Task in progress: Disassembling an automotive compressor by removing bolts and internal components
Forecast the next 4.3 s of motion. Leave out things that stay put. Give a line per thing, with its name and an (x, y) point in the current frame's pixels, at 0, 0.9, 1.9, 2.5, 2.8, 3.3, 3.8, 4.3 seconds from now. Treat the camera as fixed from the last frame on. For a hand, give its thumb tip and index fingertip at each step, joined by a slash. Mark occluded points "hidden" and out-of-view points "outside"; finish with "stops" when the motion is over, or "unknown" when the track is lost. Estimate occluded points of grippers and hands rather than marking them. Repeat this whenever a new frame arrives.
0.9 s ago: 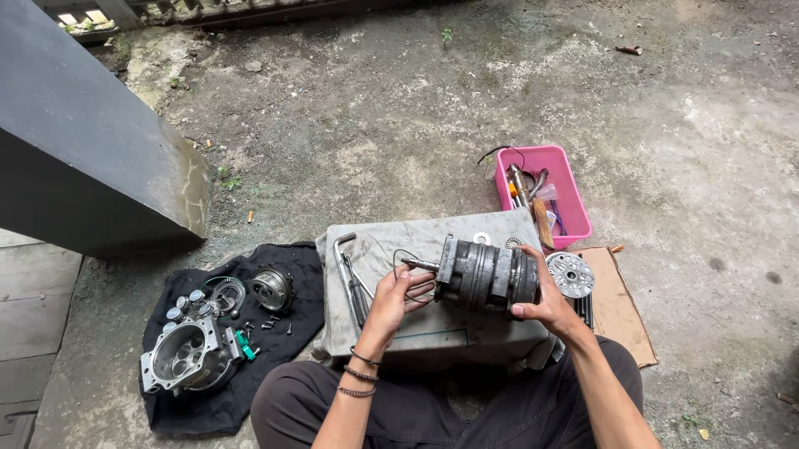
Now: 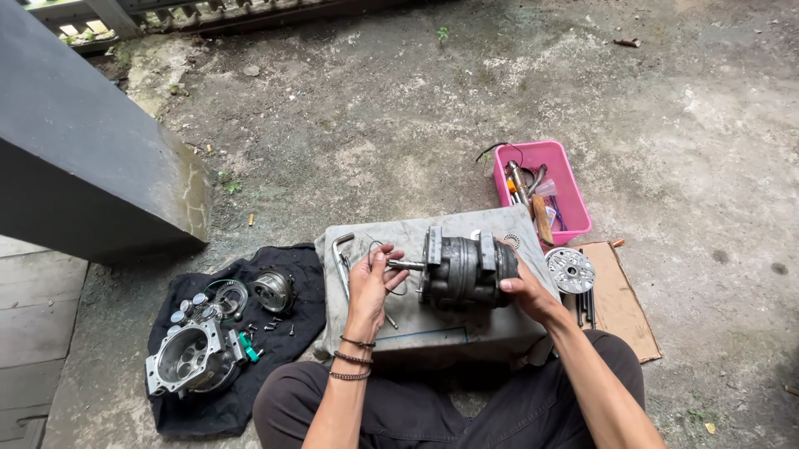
dark metal compressor body: (467, 271) (440, 268) (439, 277) stops
thin black rubber O-ring: (383, 264) (371, 245) hidden hidden (367, 233) (368, 269) (405, 331) (484, 331)
left hand: (377, 256)/(388, 247) (368, 243)/(383, 237) (407, 222)/(420, 225) (400, 226)/(415, 225) (376, 233)/(394, 225) (369, 275)/(385, 269) (427, 344)/(431, 364) (464, 343)/(470, 344)
right hand: (501, 284)/(495, 234) (462, 277)/(478, 245) (442, 284)/(467, 285) (451, 283)/(474, 283) (457, 284)/(472, 279) (464, 294)/(474, 276) (486, 315)/(487, 299) (509, 325)/(496, 319)

